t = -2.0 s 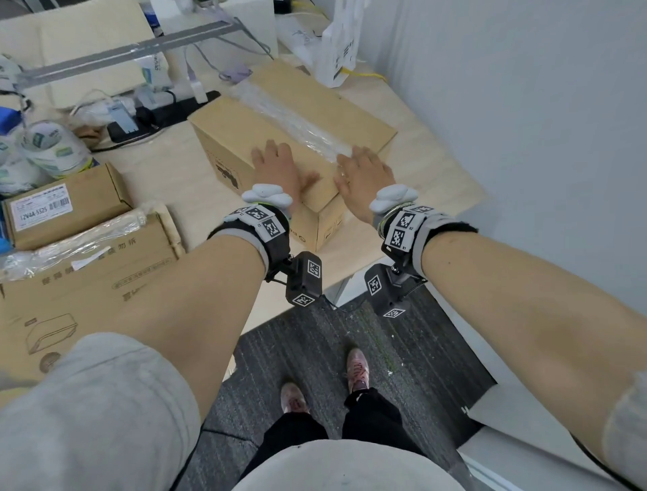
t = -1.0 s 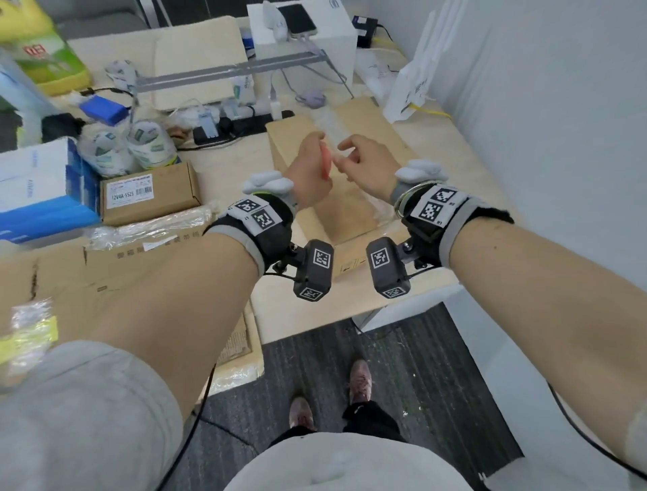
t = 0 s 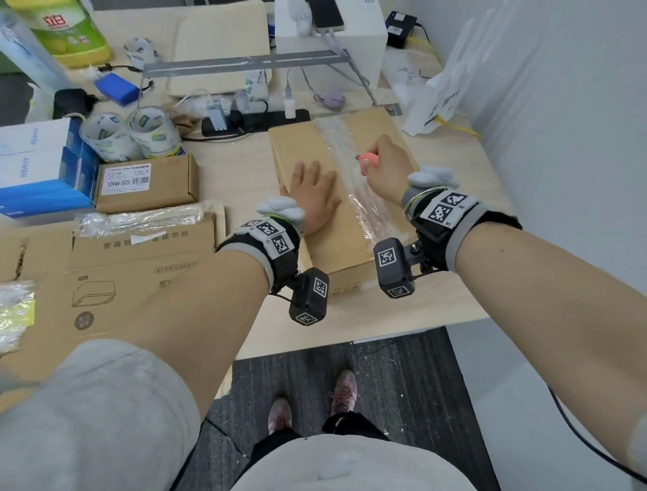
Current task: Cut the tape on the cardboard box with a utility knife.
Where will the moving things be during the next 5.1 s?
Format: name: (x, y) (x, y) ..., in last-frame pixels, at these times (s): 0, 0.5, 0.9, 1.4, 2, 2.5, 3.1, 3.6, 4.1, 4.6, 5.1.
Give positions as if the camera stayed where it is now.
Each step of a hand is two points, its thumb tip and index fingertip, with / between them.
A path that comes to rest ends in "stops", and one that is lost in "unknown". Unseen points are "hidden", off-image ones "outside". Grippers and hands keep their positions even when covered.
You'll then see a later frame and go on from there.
small pink utility knife: (368, 160) (372, 137) (349, 124) (337, 114) (332, 120) (328, 120) (332, 126) (333, 131) (336, 136) (342, 145) (355, 124)
left hand: (335, 197)/(329, 171) (336, 176)/(321, 174) (314, 146)/(308, 130) (319, 143)/(317, 124) (321, 149)/(322, 129) stops
right hand: (369, 159)/(369, 156) (369, 134)/(374, 134) (346, 126)/(351, 122) (330, 112)/(336, 112) (326, 120)/(333, 120) (323, 122)/(330, 118) (326, 129)/(335, 126) (328, 133)/(338, 130) (327, 136)/(339, 132) (339, 147)/(345, 137) (348, 122)/(356, 124)

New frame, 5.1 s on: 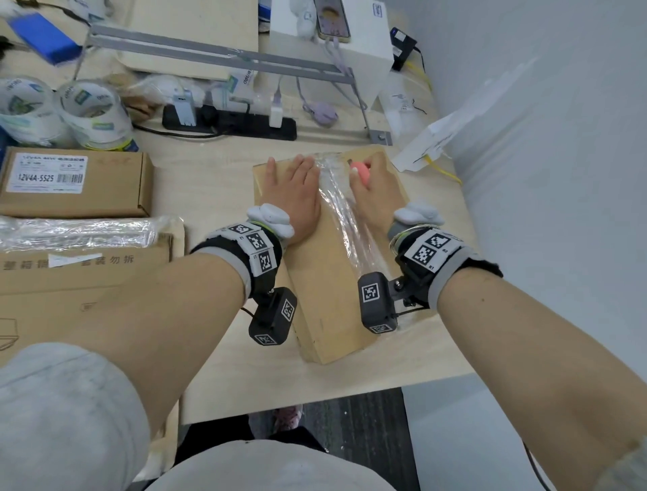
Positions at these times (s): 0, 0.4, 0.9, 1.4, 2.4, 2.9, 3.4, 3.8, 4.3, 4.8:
small pink utility knife: (361, 171) (334, 159) (329, 158) (329, 165) (342, 189) (349, 176) (332, 158) (331, 165) (337, 174) (340, 184)
right hand: (354, 169)/(361, 170) (328, 155)/(336, 156) (326, 162)/(333, 155) (329, 170)/(336, 161) (342, 192)/(347, 184) (341, 176)/(349, 180) (326, 158)/(335, 155) (328, 168)/(335, 161) (332, 177)/(340, 171) (342, 189)/(347, 179)

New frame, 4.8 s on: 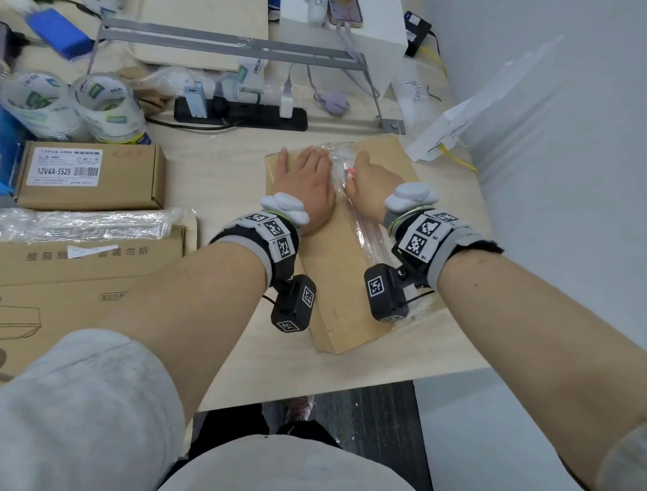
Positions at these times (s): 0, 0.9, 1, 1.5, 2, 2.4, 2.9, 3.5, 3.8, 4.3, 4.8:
small pink utility knife: (351, 173) (358, 187) (360, 189) (376, 188) (361, 184) (360, 189) (360, 195) (361, 203) (360, 207) (366, 214) (364, 176)
left hand: (327, 179)/(325, 156) (328, 182)/(325, 153) (326, 181)/(325, 154) (338, 203)/(335, 174) (349, 218)/(343, 192) (349, 219)/(342, 191) (348, 218)/(341, 192) (346, 222)/(341, 192) (346, 222)/(341, 193) (346, 223)/(340, 194) (348, 209)/(338, 197)
right hand: (353, 178)/(359, 168) (357, 190)/(367, 186) (356, 194)/(365, 188) (370, 188)/(376, 188) (357, 186)/(365, 183) (356, 190)/(366, 188) (360, 199)/(366, 190) (363, 211)/(368, 201) (365, 212)/(370, 205) (366, 218)/(374, 212) (359, 175)/(368, 179)

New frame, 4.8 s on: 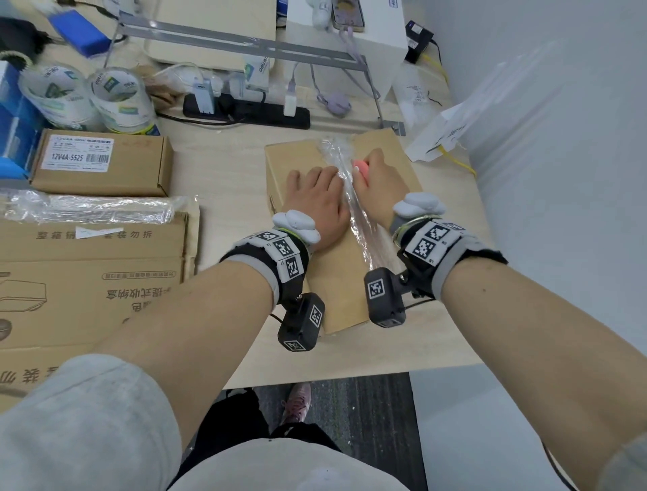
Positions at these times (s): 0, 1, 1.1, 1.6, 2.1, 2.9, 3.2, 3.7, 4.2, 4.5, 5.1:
small pink utility knife: (361, 167) (349, 174) (347, 177) (355, 185) (362, 196) (361, 206) (362, 212) (365, 220) (368, 225) (371, 232) (380, 236)
left hand: (345, 197)/(336, 188) (343, 197)/(339, 179) (343, 196)/(338, 178) (352, 216)/(345, 186) (351, 217)/(342, 188) (356, 229)/(349, 202) (356, 230)/(350, 202) (356, 232)/(349, 202) (365, 235)/(356, 220) (366, 239)/(358, 218) (365, 252)/(359, 220)
right hand: (356, 165)/(365, 170) (352, 173)/(356, 171) (353, 177)/(357, 174) (356, 187)/(363, 182) (359, 200)/(368, 199) (359, 207)/(369, 204) (363, 211)/(370, 205) (367, 222)/(374, 215) (369, 228)/(375, 223) (373, 233)/(378, 228) (381, 236)/(389, 226)

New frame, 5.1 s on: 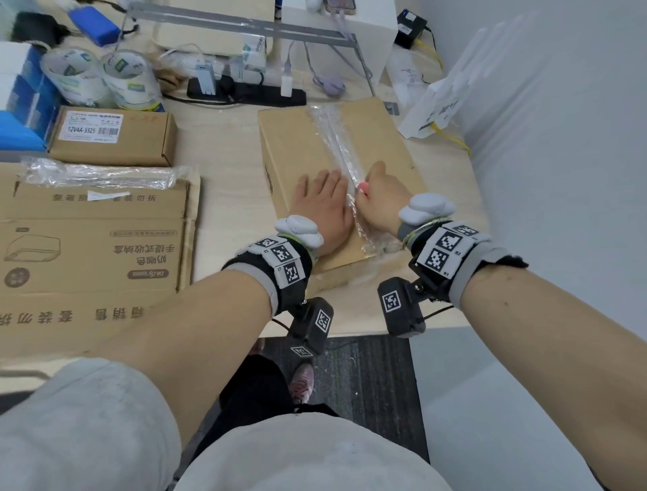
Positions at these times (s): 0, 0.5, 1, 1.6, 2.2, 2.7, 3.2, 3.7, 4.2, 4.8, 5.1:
small pink utility knife: (363, 188) (358, 185) (362, 193) (367, 203) (372, 209) (373, 214) (375, 222) (380, 231) (380, 233) (387, 242) (390, 247)
left hand: (348, 202)/(343, 175) (349, 201)/(346, 176) (349, 204)/(346, 177) (350, 206)/(345, 177) (357, 217)/(354, 188) (358, 220)/(362, 197) (358, 220)/(362, 196) (359, 224)/(365, 198) (367, 233)/(368, 208) (366, 238)/(370, 210) (366, 239)/(369, 210)
right hand: (363, 187)/(372, 180) (356, 187)/(360, 182) (360, 196)/(364, 193) (364, 206)/(368, 202) (367, 209)/(373, 206) (371, 216)/(377, 212) (373, 224)/(380, 217) (377, 232)/(383, 227) (376, 233)/(384, 227) (382, 243)/(390, 237) (386, 249)/(394, 246)

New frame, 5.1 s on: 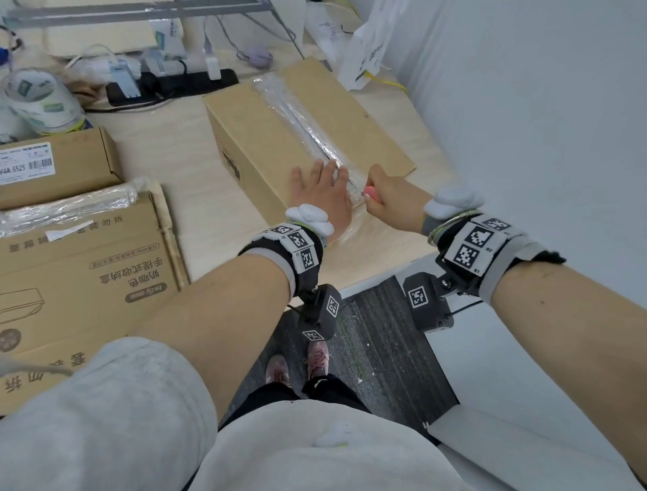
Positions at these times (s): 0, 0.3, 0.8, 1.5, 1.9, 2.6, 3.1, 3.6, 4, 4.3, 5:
small pink utility knife: (371, 192) (376, 196) (362, 178) (361, 183) (365, 188) (373, 164) (314, 94) (273, 71) (270, 75) (270, 82) (281, 96)
left hand: (346, 192)/(340, 166) (346, 191)/(339, 163) (346, 188)/(339, 160) (347, 190)/(341, 162) (347, 190)/(342, 162) (343, 185)/(340, 157) (276, 128)/(268, 105) (276, 113)/(266, 92) stops
right hand: (369, 195)/(374, 190) (371, 199)/(377, 197) (356, 181)/(362, 177) (360, 184)/(364, 179) (364, 189)/(368, 183) (369, 167)/(374, 166) (306, 92)/(311, 91) (266, 69)/(271, 69) (266, 77)/(271, 74) (273, 86)/(275, 79) (280, 98)/(283, 89)

